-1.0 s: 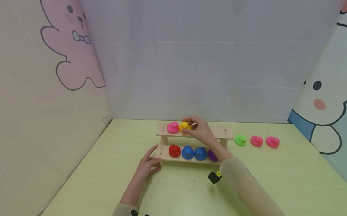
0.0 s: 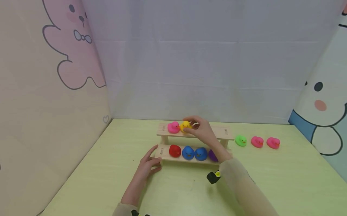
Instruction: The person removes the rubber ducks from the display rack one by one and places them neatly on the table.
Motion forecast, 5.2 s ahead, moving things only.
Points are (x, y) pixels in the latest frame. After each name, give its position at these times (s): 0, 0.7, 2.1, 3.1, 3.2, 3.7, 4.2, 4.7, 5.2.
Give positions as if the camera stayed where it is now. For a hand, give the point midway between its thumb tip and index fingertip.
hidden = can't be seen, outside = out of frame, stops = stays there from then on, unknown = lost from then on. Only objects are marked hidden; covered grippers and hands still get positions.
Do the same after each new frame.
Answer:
yellow rubber duck: (185, 127) (192, 127) (234, 144) (244, 153) (244, 153) (245, 156) stops
right hand: (182, 125) (190, 124) (235, 146) (243, 153) (244, 153) (245, 156) (245, 157) (245, 156) (247, 152)

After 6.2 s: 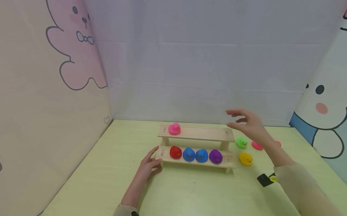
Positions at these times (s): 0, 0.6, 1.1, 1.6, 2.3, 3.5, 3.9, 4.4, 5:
pink rubber duck: (175, 129) (175, 129) (175, 129) (174, 129) (176, 131) (177, 130) (189, 132) (213, 136) (240, 141)
right hand: (226, 118) (194, 115) (178, 119) (174, 127) (175, 129) (175, 127) (189, 132) (215, 137) (242, 142)

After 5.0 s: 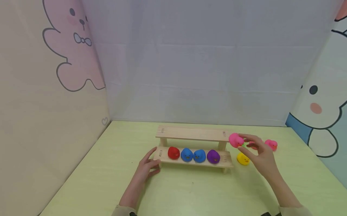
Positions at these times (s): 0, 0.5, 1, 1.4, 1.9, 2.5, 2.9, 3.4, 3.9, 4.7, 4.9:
pink rubber duck: (236, 140) (254, 143) (259, 148) (260, 154) (262, 158) stops
right hand: (238, 141) (256, 144) (260, 148) (261, 153) (263, 156) (263, 159) (263, 159) (263, 158) (254, 146) (220, 152) (215, 155)

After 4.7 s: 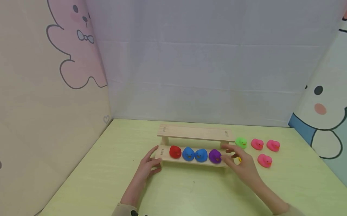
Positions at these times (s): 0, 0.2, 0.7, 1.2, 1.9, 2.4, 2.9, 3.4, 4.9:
purple rubber duck: (215, 157) (215, 157) (215, 157) (221, 160) (252, 155) (265, 151) (271, 149) (277, 149) (283, 160)
right hand: (221, 152) (217, 154) (215, 156) (222, 161) (254, 156) (267, 153) (273, 149) (279, 149) (283, 160)

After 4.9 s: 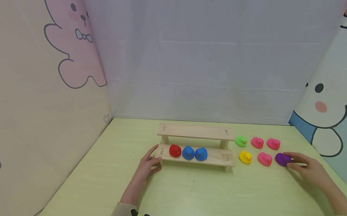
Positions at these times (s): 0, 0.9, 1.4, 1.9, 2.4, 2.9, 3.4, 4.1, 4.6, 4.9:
right hand: (284, 158) (284, 159) (284, 160) (283, 155) (272, 144) (245, 143) (219, 150) (201, 153) (198, 153) (197, 153)

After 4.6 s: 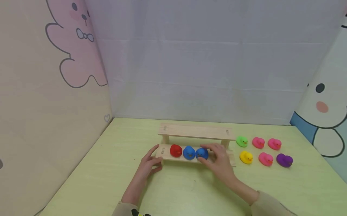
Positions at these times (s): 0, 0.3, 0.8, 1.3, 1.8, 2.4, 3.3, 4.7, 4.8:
blue rubber duck: (202, 154) (202, 154) (202, 155) (209, 156) (221, 156) (233, 160) (250, 170) (253, 176) (253, 176)
right hand: (199, 153) (198, 153) (198, 153) (206, 154) (219, 154) (232, 158) (249, 169) (253, 177) (253, 177)

